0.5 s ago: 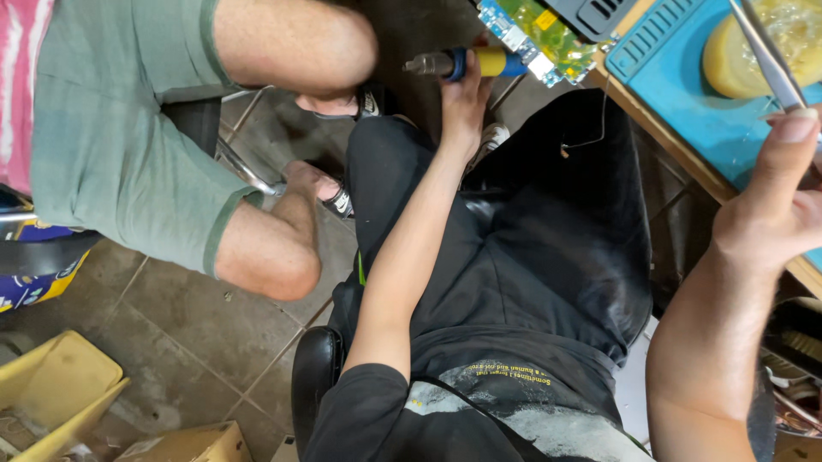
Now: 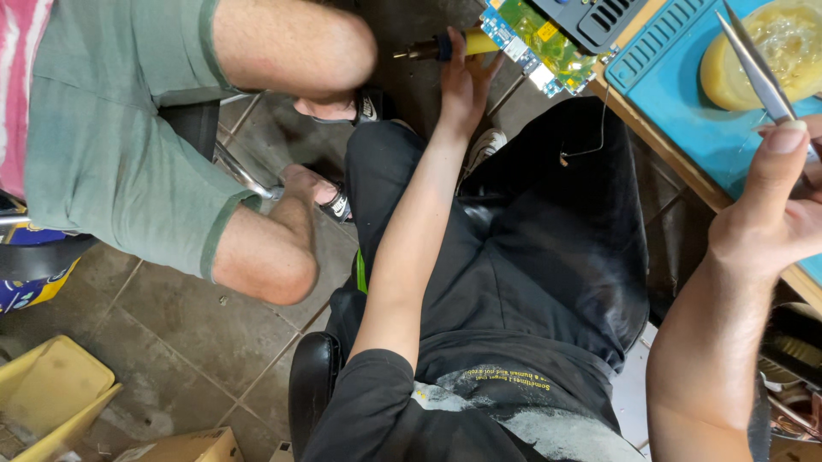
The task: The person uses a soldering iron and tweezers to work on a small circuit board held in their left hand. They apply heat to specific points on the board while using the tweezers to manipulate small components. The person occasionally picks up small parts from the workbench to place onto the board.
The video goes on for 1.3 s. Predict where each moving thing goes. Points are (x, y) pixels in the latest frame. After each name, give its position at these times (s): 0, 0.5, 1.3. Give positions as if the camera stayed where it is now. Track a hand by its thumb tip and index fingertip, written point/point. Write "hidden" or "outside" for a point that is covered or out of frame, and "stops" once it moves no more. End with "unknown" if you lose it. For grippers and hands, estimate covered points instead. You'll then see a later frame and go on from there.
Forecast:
blue and yellow soldering iron: (455, 45) (465, 71) (302, 85)
metal tweezers: (767, 89) (758, 85) (733, 97)
left hand: (452, 40)/(461, 20) (480, 65)/(462, 49) (340, 91)/(289, 59)
right hand: (794, 132)/(760, 134) (788, 121)/(768, 135) (762, 116)/(745, 123)

